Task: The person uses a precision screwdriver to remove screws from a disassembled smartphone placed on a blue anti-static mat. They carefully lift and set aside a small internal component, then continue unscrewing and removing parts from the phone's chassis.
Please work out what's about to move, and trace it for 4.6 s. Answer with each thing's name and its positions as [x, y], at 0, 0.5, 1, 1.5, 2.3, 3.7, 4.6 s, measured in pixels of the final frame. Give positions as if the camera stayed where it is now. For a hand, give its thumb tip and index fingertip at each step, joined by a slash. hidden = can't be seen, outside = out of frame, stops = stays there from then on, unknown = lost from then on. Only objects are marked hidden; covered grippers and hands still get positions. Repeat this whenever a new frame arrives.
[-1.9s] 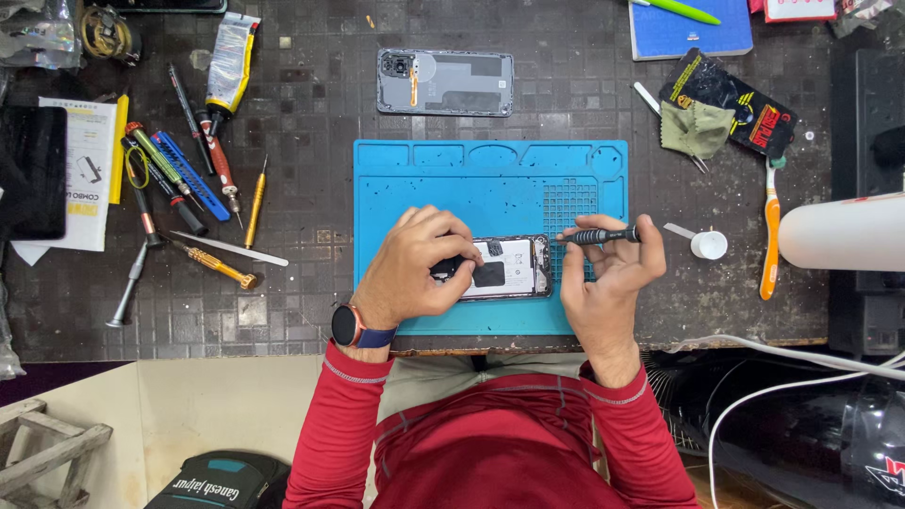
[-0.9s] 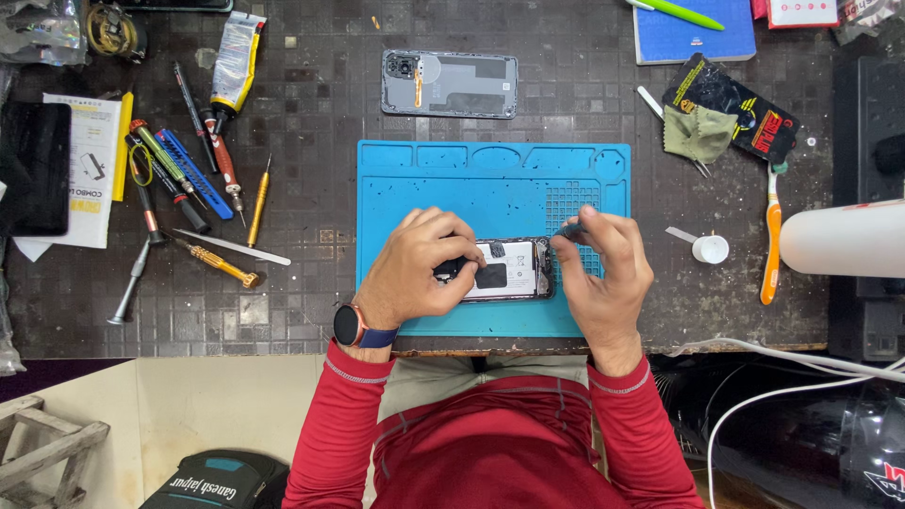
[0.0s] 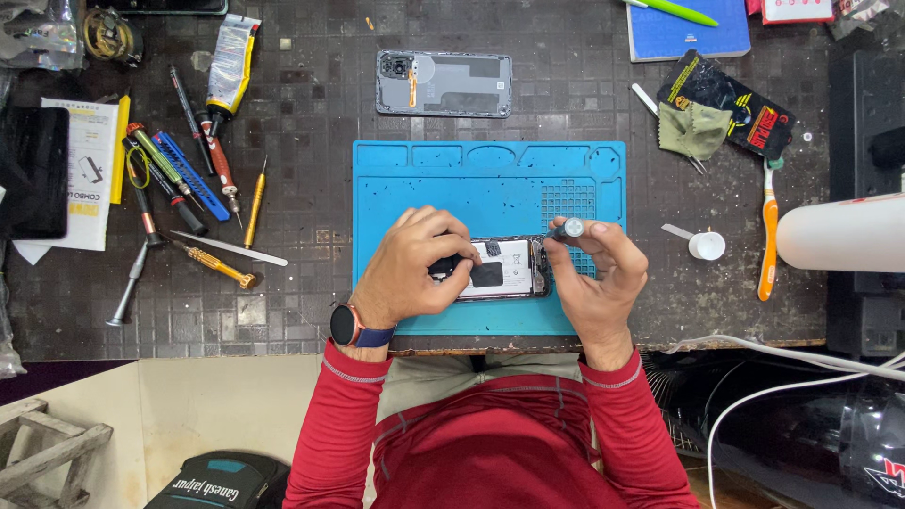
dark gray precision screwdriver: [566, 229] [566, 224] [567, 226] [575, 227] [578, 229] [583, 240] [584, 230]
right hand: [548, 239]/[598, 226] [561, 233]/[586, 209] [553, 235]/[584, 216] [554, 234]/[606, 215] [569, 229]/[610, 203] [561, 225]/[601, 230] [568, 237]/[595, 211]

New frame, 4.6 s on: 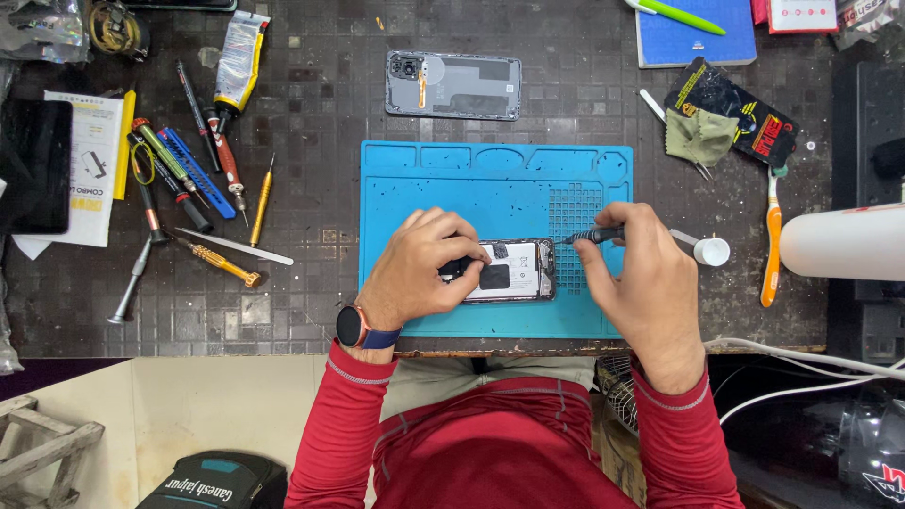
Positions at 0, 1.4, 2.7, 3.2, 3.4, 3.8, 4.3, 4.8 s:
dark gray precision screwdriver: [597, 235] [549, 258] [604, 247] [605, 246] [604, 247] [577, 245] [570, 235] [569, 231]
left hand: [476, 267]/[479, 262] [477, 267]/[472, 259] [480, 249]/[482, 238] stops
right hand: [580, 241]/[609, 216] [541, 261]/[570, 247] [591, 250]/[631, 231] [593, 252]/[632, 229] [591, 254]/[629, 229] [572, 251]/[587, 213] [551, 240]/[569, 183] [565, 239]/[593, 220]

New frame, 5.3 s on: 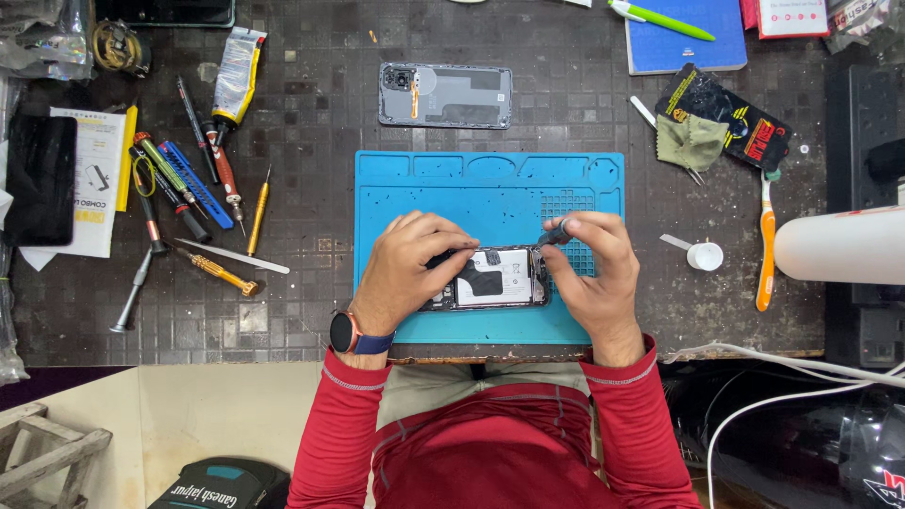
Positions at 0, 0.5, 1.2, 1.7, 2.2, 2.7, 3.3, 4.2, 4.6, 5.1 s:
right hand: [544, 247]/[573, 223] [557, 245]/[581, 220] [554, 247]/[586, 224] [558, 244]/[591, 218] [545, 249]/[587, 225] [559, 255]/[591, 236] [553, 256]/[583, 238] [548, 256]/[583, 237] [557, 254]/[596, 232] [558, 257]/[590, 230]

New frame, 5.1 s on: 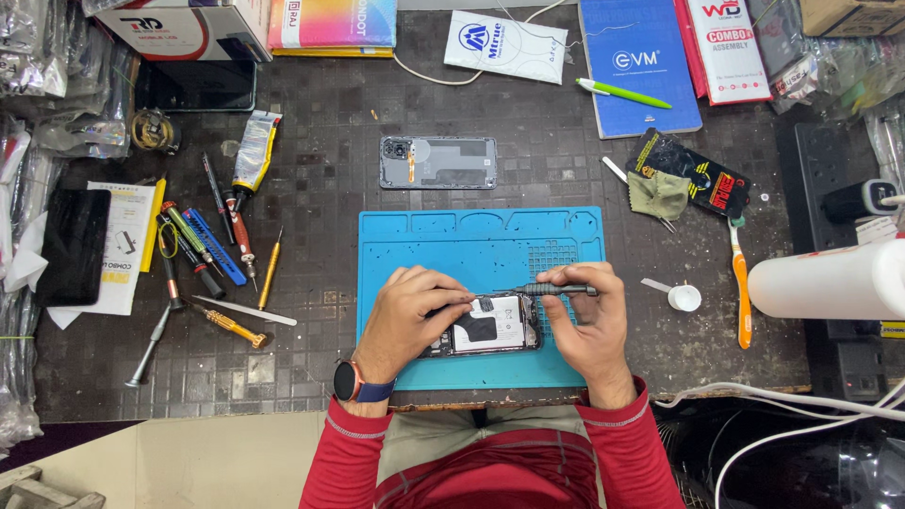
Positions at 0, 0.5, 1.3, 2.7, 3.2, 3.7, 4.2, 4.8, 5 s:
dark gray precision screwdriver: [549, 290] [523, 299] [541, 288] [583, 301] [580, 304] [551, 320] [563, 313] stops
right hand: [543, 298]/[569, 272] [525, 309]/[538, 293] [539, 297]/[569, 270] [562, 308]/[610, 271] [560, 311]/[603, 276] [534, 322]/[550, 306] [551, 318]/[578, 288] [566, 320]/[576, 301] [551, 311]/[567, 291]

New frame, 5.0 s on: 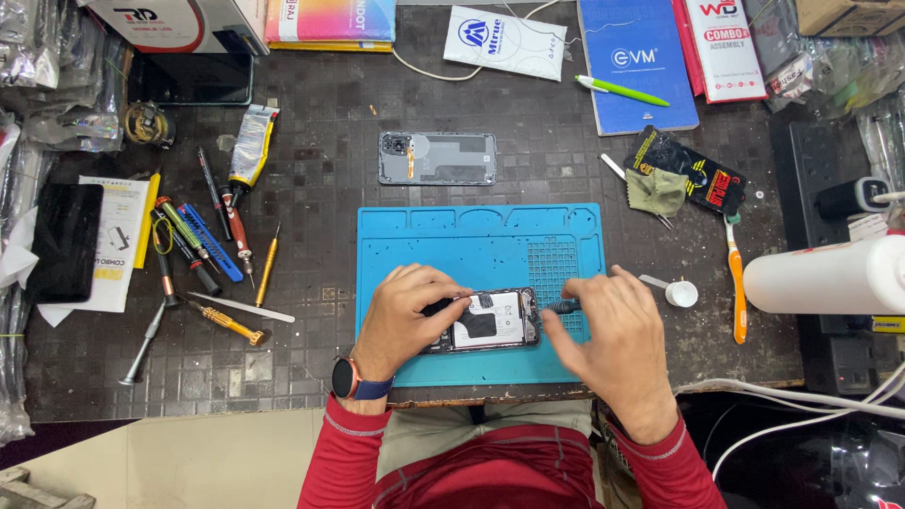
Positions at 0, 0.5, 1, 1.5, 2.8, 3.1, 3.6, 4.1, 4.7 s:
dark gray precision screwdriver: [568, 305] [572, 303] [568, 307] [580, 301] [530, 297] [530, 297] [589, 300] [573, 307] [556, 309]
right hand: [552, 307]/[569, 287] [562, 306]/[571, 282] [575, 332]/[574, 291] [566, 311]/[586, 282] [524, 305]/[543, 285] [523, 306]/[541, 284] [577, 308]/[628, 268] [549, 317]/[597, 281] [541, 318]/[553, 293]

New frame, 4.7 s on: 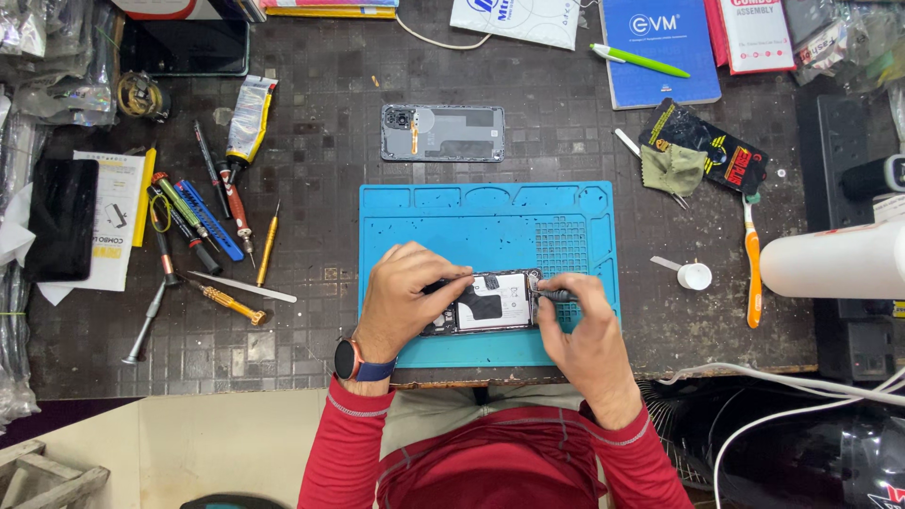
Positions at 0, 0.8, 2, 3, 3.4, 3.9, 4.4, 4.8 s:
dark gray precision screwdriver: [560, 294] [553, 289] [561, 285] [568, 288] [562, 285] [536, 285] [534, 286] [563, 284]
right hand: [544, 304]/[557, 278] [554, 312]/[555, 274] [574, 309]/[572, 270] [561, 298]/[568, 264] [555, 295]/[574, 264] [529, 280]/[551, 256] [526, 278]/[545, 253] [553, 276]/[593, 240]

